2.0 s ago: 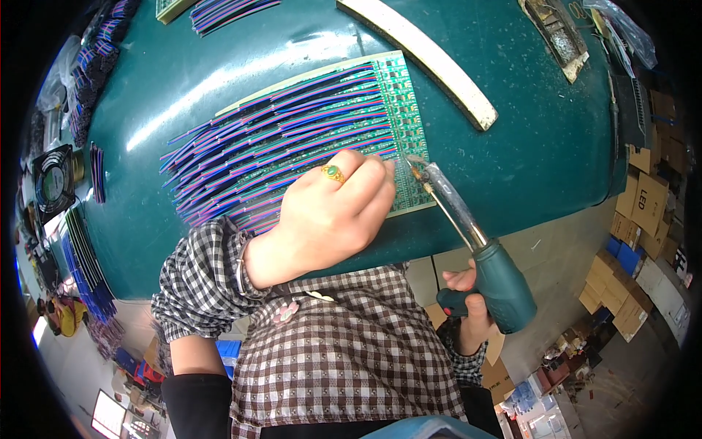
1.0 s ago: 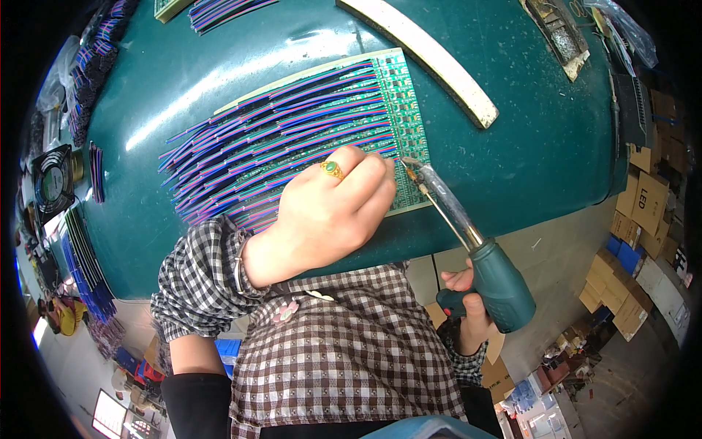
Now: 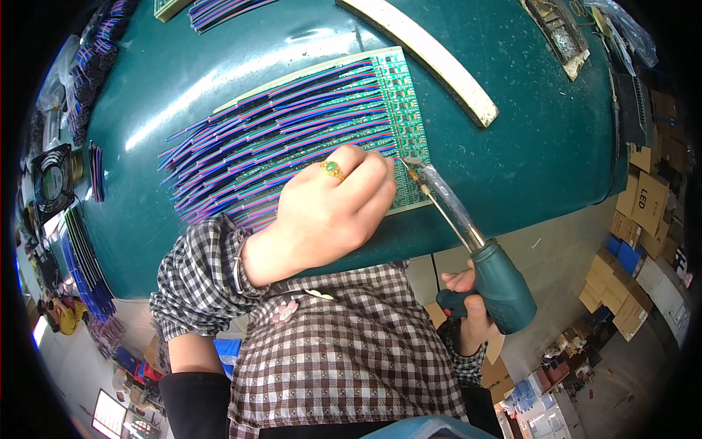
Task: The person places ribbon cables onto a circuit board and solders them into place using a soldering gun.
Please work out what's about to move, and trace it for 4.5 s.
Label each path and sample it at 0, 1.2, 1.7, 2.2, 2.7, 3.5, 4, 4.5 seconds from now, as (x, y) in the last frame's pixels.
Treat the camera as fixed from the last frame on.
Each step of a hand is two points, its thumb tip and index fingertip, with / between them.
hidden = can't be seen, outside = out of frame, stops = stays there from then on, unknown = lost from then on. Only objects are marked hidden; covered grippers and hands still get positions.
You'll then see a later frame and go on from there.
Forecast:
green soldering gun: (494, 267) (520, 256) (550, 220) (543, 224) (541, 242) (505, 272) (493, 270) (490, 269)
short multicolored ribbon cable: (384, 151) (382, 150) (365, 166) (365, 166) hidden hidden hidden hidden
short multicolored ribbon cable: hidden hidden hidden (272, 34) (357, 132) (387, 167) stops
left hand: (371, 194)/(384, 170) (368, 192)/(384, 165) (223, 70)/(234, 41) (271, 41)/(262, 31) (317, 156)/(348, 134) (365, 200)/(387, 171) stops
right hand: (468, 303)/(469, 256) (506, 293)/(488, 244) (551, 251)/(524, 213) (545, 256)/(517, 220) (541, 272)/(513, 234) (484, 309)/(477, 263) (464, 304)/(468, 259) (462, 303)/(467, 257)

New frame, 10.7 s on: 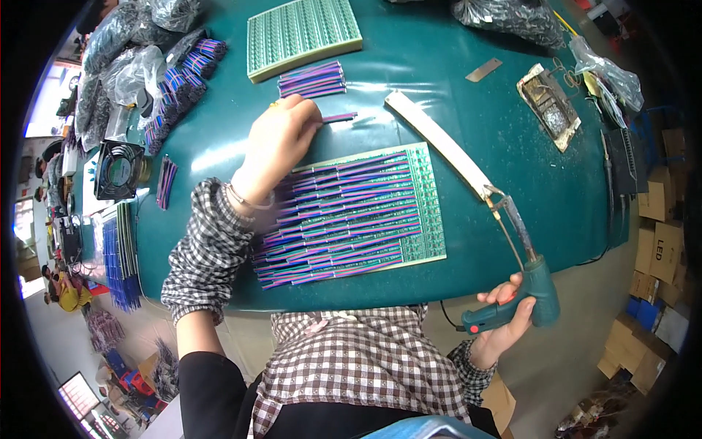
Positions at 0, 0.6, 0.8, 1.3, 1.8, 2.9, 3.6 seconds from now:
green soldering gun: (535, 278) (534, 289) (534, 290) (532, 292) (529, 297) (517, 311) (501, 321)
short multicolored ribbon cable: (331, 119) (329, 129) (339, 144) (353, 154) (396, 206) (411, 231) (414, 231)
short multicolored ribbon cable: (331, 117) (329, 120) (327, 131) stops
left hand: (315, 122)/(312, 119) (316, 122)/(316, 122) (328, 141)/(329, 134) (350, 156)/(350, 148) (388, 216)/(391, 206) (397, 256)/(414, 236) (398, 255)/(412, 238)

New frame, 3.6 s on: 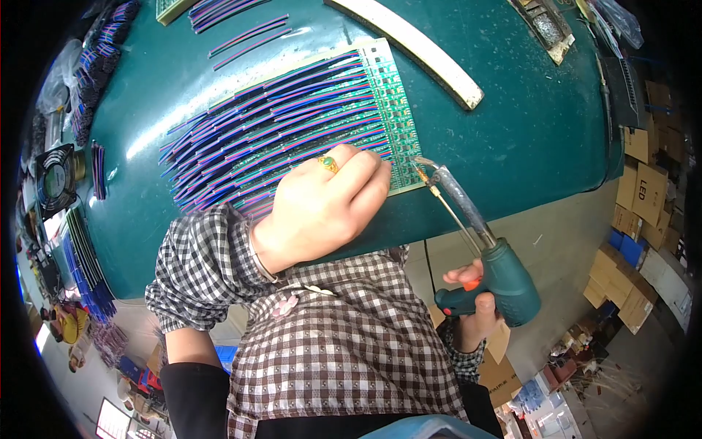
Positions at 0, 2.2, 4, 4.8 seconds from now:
green soldering gun: (501, 266) (493, 266) stops
right hand: (486, 301)/(478, 256) (469, 296)/(472, 253) (460, 295)/(465, 254) (468, 300)/(471, 257)

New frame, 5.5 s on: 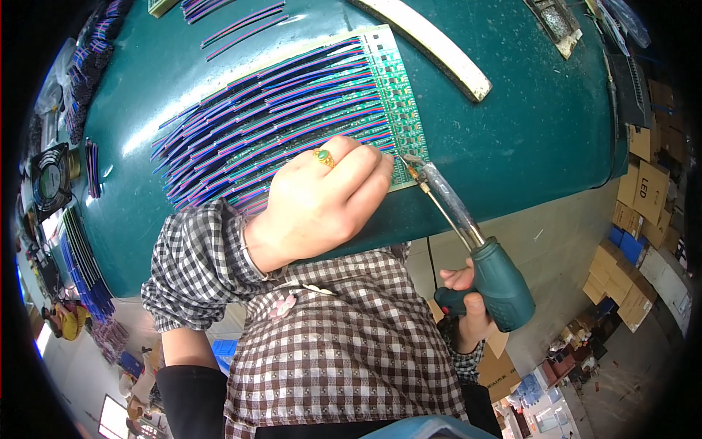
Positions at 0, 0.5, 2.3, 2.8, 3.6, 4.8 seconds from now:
green soldering gun: (493, 264) (491, 264) (492, 267) (491, 267) (530, 234) (539, 248)
short multicolored ribbon cable: (387, 153) (388, 153) (387, 155) (387, 154) (386, 153) (352, 161)
right hand: (467, 299)/(469, 255) (465, 298)/(471, 254) (467, 301)/(470, 258) (467, 300)/(469, 257) (522, 270)/(502, 228) (532, 279)/(512, 238)

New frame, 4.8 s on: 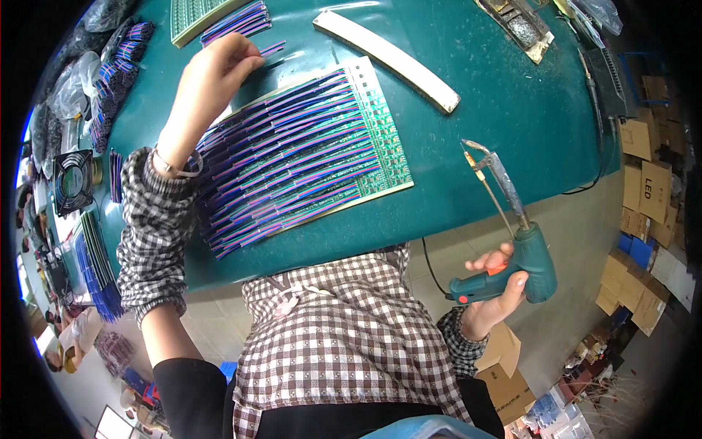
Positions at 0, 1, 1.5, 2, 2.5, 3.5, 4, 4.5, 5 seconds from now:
green soldering gun: (530, 248) (508, 264) (490, 272) (481, 270) stops
short multicolored ribbon cable: (259, 67) (375, 178) (378, 179) stops
left hand: (255, 61)/(250, 57) (363, 204)/(377, 180) stops
right hand: (525, 277)/(504, 242) (497, 296)/(484, 257) (467, 305)/(467, 265) (456, 303)/(460, 263) stops

